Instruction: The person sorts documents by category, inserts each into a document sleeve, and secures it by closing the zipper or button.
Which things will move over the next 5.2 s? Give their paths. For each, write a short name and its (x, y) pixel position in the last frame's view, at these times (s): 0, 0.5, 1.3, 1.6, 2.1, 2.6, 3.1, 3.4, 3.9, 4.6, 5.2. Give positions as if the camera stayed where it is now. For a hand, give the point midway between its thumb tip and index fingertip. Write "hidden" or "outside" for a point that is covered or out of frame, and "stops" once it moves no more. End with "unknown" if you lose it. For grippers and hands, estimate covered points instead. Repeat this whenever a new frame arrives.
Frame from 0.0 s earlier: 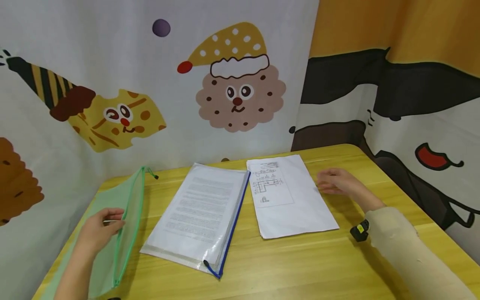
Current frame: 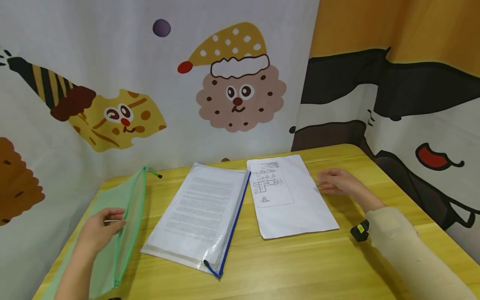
green zipper document sleeve: (102, 238) (115, 234) (123, 236) (127, 234) (129, 233) (135, 230) (139, 229) (142, 228) (146, 227) (146, 232) (144, 235)
white paper with printed diagram: (288, 195) (288, 195) (291, 194) (291, 193) (295, 179) (287, 178) (256, 191) (242, 197) (230, 204) (214, 207) (204, 209)
left hand: (124, 216) (137, 220) (147, 223) (149, 223) (152, 222) (158, 219) (162, 217) (166, 216) (171, 215) (174, 217) (177, 218)
right hand: (321, 176) (318, 191) (318, 192) (319, 182) (323, 169) (313, 168) (283, 176) (270, 180) (256, 185) (242, 189) (230, 188)

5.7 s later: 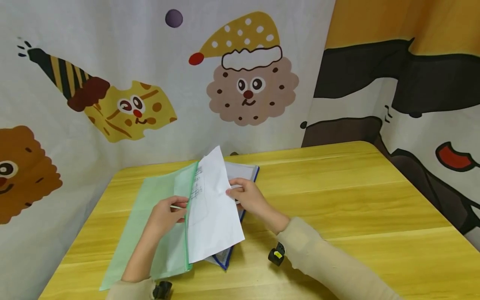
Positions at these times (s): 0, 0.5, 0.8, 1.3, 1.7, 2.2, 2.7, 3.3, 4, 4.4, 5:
green zipper document sleeve: (157, 222) (160, 220) (161, 220) (165, 220) stops
white paper with printed diagram: (202, 207) (194, 210) (190, 213) (181, 215) (173, 218) stops
left hand: (187, 207) (189, 206) (190, 204) (194, 203) (198, 202) (197, 204) (196, 206) (197, 209) (198, 213) (202, 217) (209, 204)
right hand: (226, 189) (218, 195) (216, 200) (206, 206) (200, 209) (203, 201) (223, 157) (217, 164) (217, 169) stops

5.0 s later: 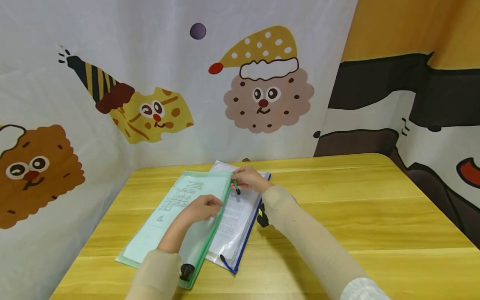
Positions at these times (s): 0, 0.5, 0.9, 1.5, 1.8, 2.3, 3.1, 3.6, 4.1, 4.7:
left hand: (221, 208) (227, 193) (232, 191) (232, 192) (233, 193) (233, 198) (230, 209) (222, 222) (215, 236) (208, 248)

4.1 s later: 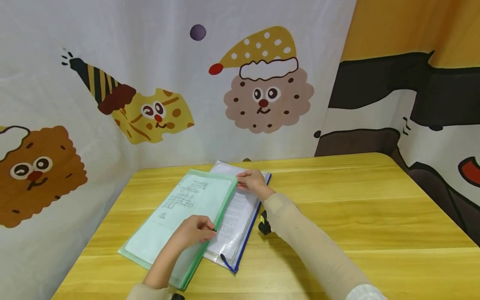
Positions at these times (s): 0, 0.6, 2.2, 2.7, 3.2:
left hand: (216, 235) (208, 247) (168, 298) unknown

